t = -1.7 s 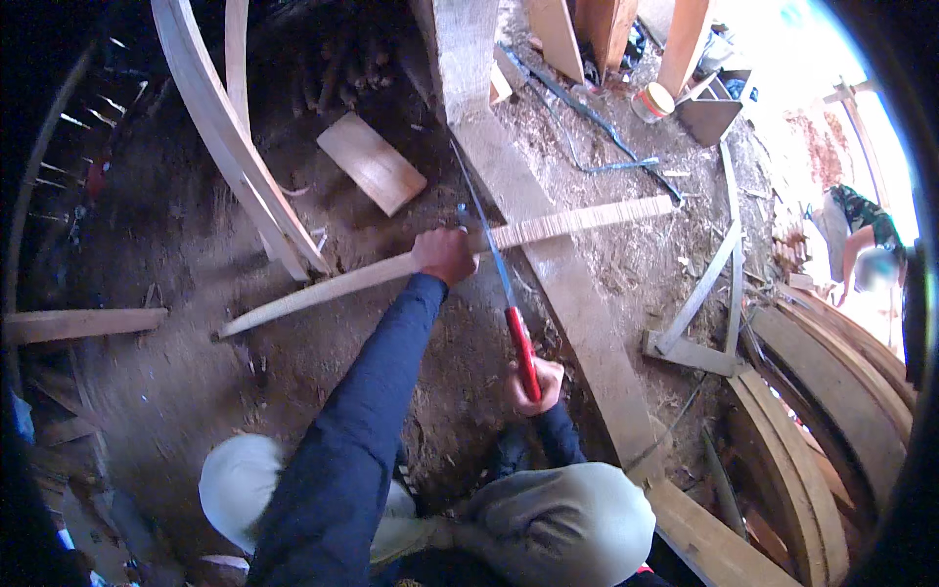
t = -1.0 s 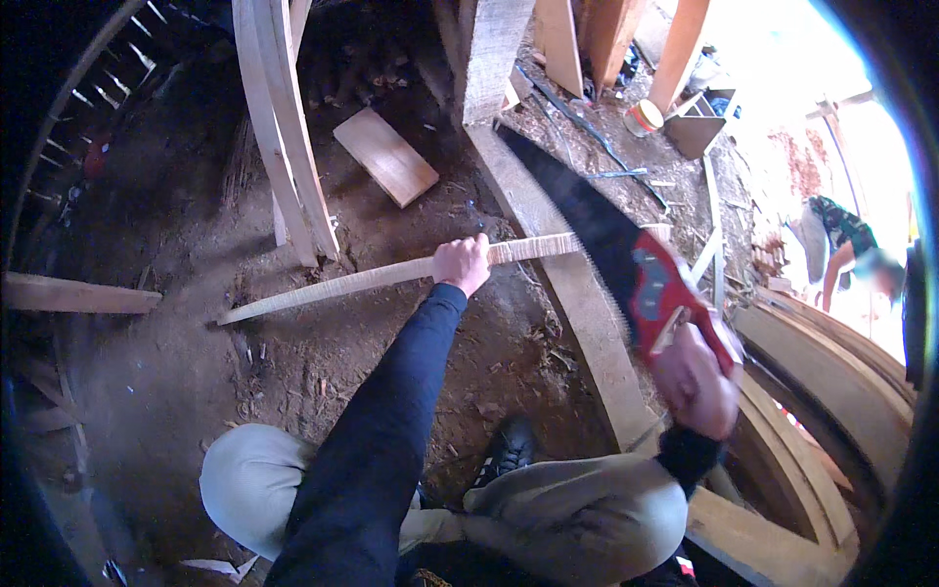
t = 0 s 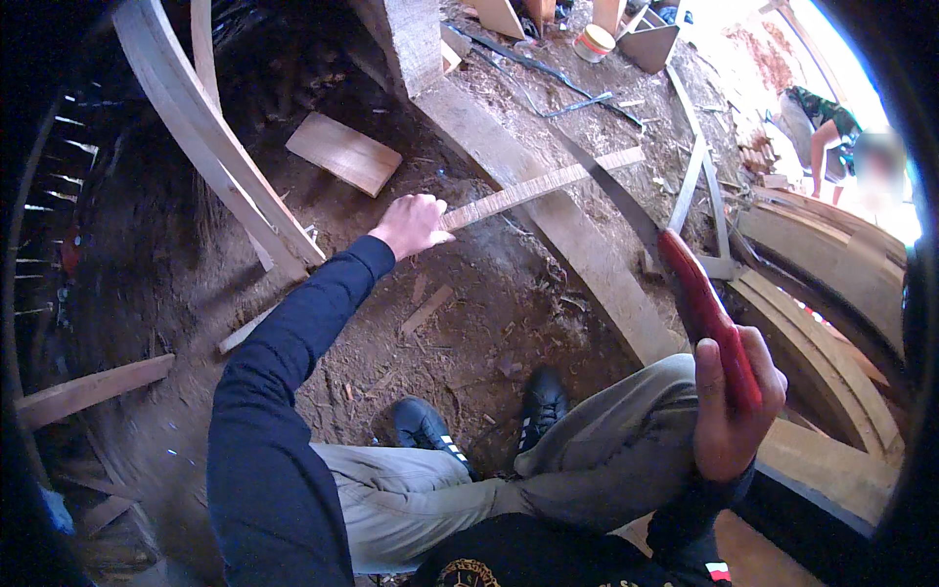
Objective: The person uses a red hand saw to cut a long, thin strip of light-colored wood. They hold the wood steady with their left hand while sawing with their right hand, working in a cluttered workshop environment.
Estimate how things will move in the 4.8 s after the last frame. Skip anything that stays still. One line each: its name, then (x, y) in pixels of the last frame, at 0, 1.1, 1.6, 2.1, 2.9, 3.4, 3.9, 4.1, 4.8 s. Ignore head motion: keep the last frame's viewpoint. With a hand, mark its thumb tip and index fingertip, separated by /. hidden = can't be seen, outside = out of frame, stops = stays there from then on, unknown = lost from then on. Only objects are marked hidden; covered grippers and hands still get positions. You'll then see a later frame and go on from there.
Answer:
red-handled hand saw: (663, 244) (665, 256) (657, 255) (661, 252) (734, 239) (782, 243) (791, 254) stops
long thin light wood strip: (436, 226) (435, 216) (441, 215) (456, 211) (463, 218) (511, 240) (551, 245) (544, 248) (548, 256)
left hand: (452, 238)/(433, 218) (426, 228)/(429, 205) (469, 197)/(460, 192) (489, 184)/(477, 180) (463, 232)/(467, 216) (511, 256)/(526, 223) (553, 250)/(559, 247) (546, 232)/(556, 251) (537, 217)/(564, 287)
right hand: (700, 338)/(716, 341) (701, 344)/(712, 339) (701, 338)/(710, 333) (702, 331)/(712, 328) (795, 358)/(766, 354) (823, 410)/(786, 381) (827, 421)/(787, 403) (829, 426)/(787, 406) (831, 435)/(791, 412)

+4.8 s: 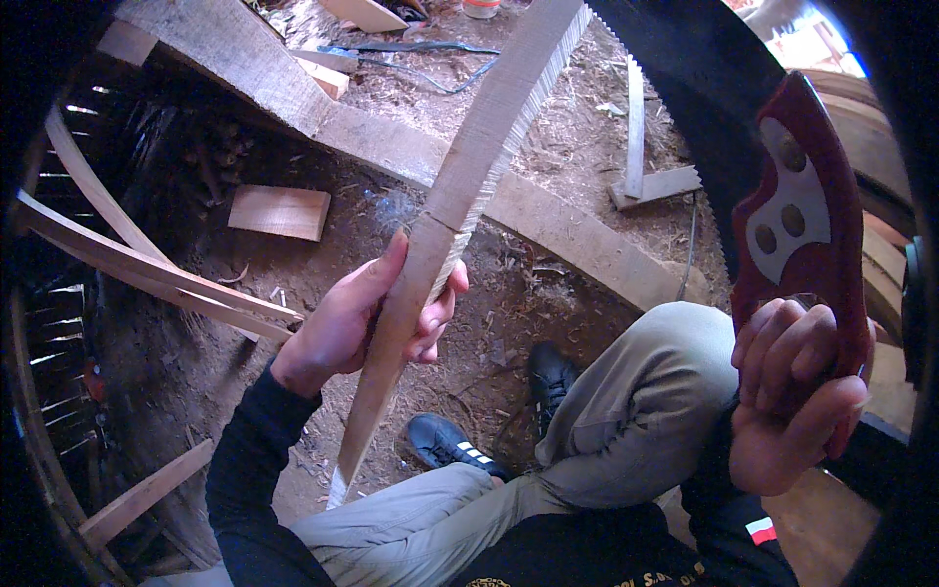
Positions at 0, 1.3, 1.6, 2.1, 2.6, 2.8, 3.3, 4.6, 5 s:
red-handled hand saw: (741, 132) (731, 145) (727, 143) (719, 148) (717, 146) (719, 147) (683, 119) (540, 135) (516, 164)
long thin light wood strip: (425, 261) (425, 295) (427, 292) (438, 290) (440, 273) (440, 266) (434, 244) (400, 240) (414, 240)
left hand: (391, 228)/(464, 284) (421, 258)/(421, 362) (424, 259)/(414, 356) (419, 244)/(442, 335) (414, 239)/(472, 301) (409, 230)/(462, 287) (463, 244)/(431, 231) (439, 219)/(415, 204) (446, 222)/(419, 208)
right hand: (864, 411)/(800, 371) (857, 417)/(797, 354) (861, 415)/(797, 346) (859, 394)/(795, 336) (862, 380)/(792, 335) (859, 380)/(795, 337) (843, 364)/(783, 324) (701, 141)/(680, 171) (573, 267)/(585, 258)

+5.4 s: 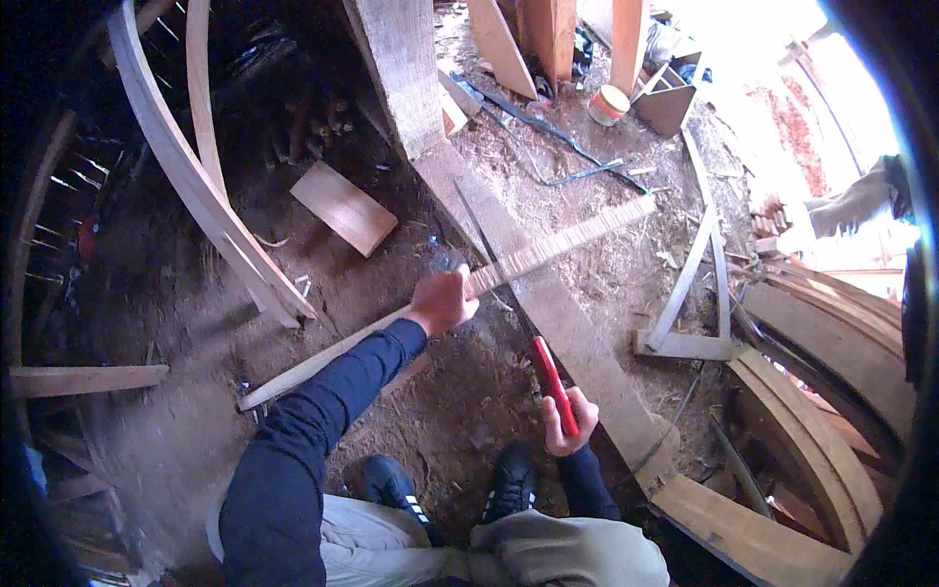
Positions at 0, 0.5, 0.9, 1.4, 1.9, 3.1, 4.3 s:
red-handled hand saw: (528, 326) (522, 327) (523, 328) (518, 326) (530, 346) (499, 351) (491, 338)
long thin light wood strip: (452, 292) (451, 292) (447, 294) (447, 294) (446, 296) (417, 286) (414, 297)
left hand: (476, 298)/(463, 280) (475, 294)/(461, 289) (476, 297)/(463, 289) (473, 295)/(463, 291) (472, 296)/(461, 293) (436, 291)/(423, 281) (444, 291)/(429, 284)
right hand: (546, 399)/(553, 403) (543, 392)/(551, 399) (543, 397)/(545, 393) (523, 404)/(542, 412) (550, 420)/(558, 427) (516, 436)/(522, 436) (511, 418)/(513, 412)

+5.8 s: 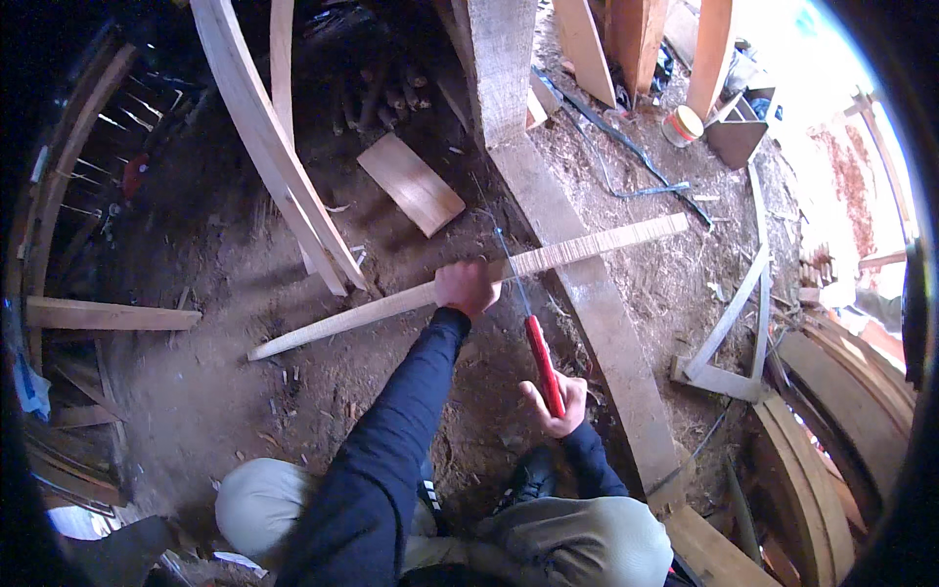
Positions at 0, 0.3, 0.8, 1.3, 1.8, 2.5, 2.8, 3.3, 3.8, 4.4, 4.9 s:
red-handled hand saw: (525, 305) (528, 314) (542, 334) (538, 334) (550, 354) (533, 306) (538, 319) (533, 327) (537, 318) (545, 338) (521, 298)
right hand: (524, 387)/(540, 393) (539, 392)/(540, 391) (547, 411)/(563, 411) (560, 399)/(557, 413) (568, 419)/(566, 432) (555, 379)/(552, 381) (564, 382)/(561, 398) (553, 396)/(554, 408) (562, 383)/(561, 401) (559, 405)/(558, 416) (543, 364)/(544, 371)

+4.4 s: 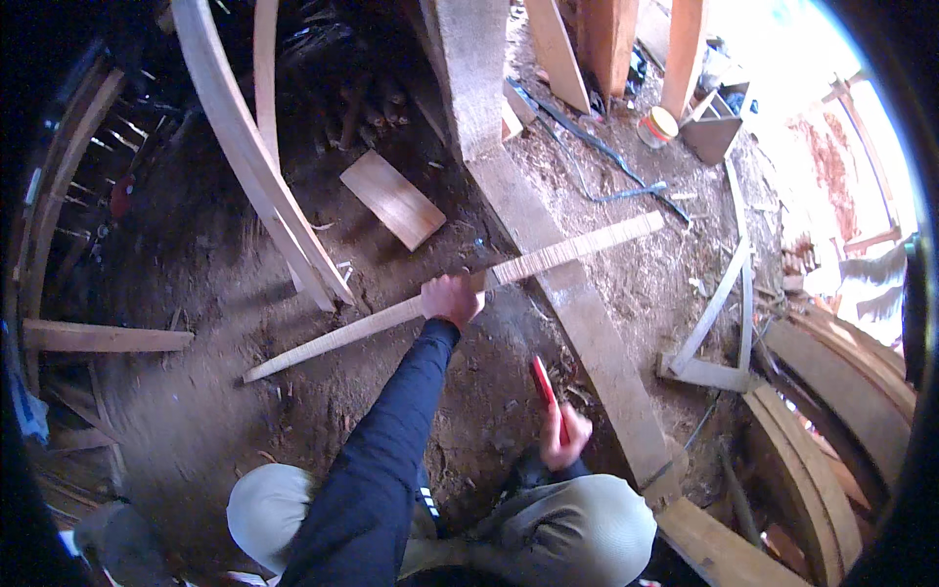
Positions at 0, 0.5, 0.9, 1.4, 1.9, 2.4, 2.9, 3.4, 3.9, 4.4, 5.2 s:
red-handled hand saw: (530, 343) (505, 305) (520, 334) (515, 292) (518, 330) (512, 305) (500, 292) (521, 327) (505, 295) (521, 323) (515, 302)
right hand: (548, 407)/(548, 418) (530, 368)/(531, 375) (543, 396)/(542, 408) (539, 353)/(535, 361) (541, 395)/(539, 393) (543, 362)/(546, 384) (526, 349)/(526, 357) (550, 385)/(551, 402) (536, 349)/(540, 370) (553, 378)/(555, 399) (546, 356)/(550, 379)

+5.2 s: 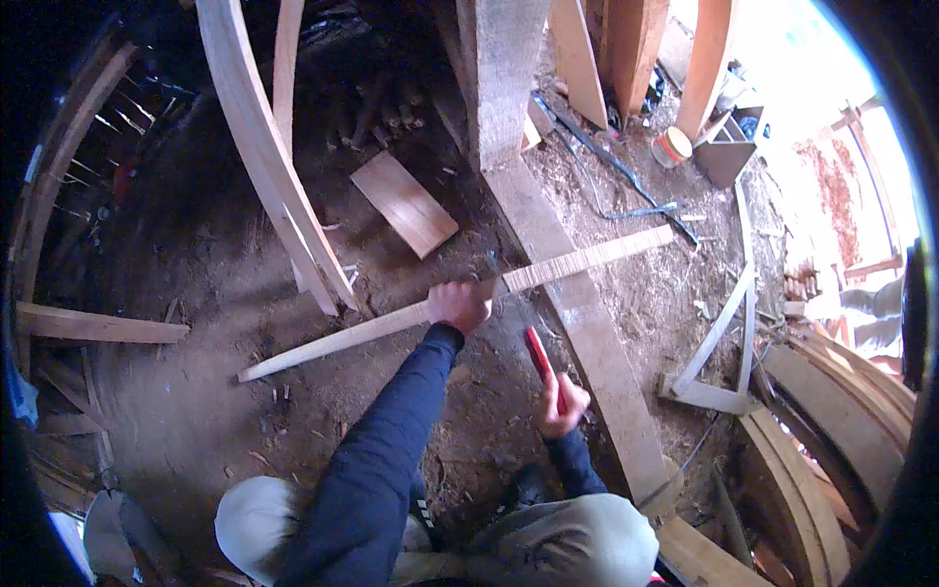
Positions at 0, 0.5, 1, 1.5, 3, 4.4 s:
red-handled hand saw: (524, 318) (529, 346) (535, 361) (505, 299) (526, 368) (516, 332)
left hand: (482, 296)/(473, 290) (478, 302)/(466, 294) (477, 297)/(466, 296) (465, 295)/(455, 291) (460, 295)/(451, 294) (448, 290)/(437, 288)
right hand: (552, 374)/(554, 397) (549, 409)/(543, 416) (559, 422)/(555, 434) (522, 375)/(529, 388) (539, 446)/(549, 460) (527, 407)/(530, 411)

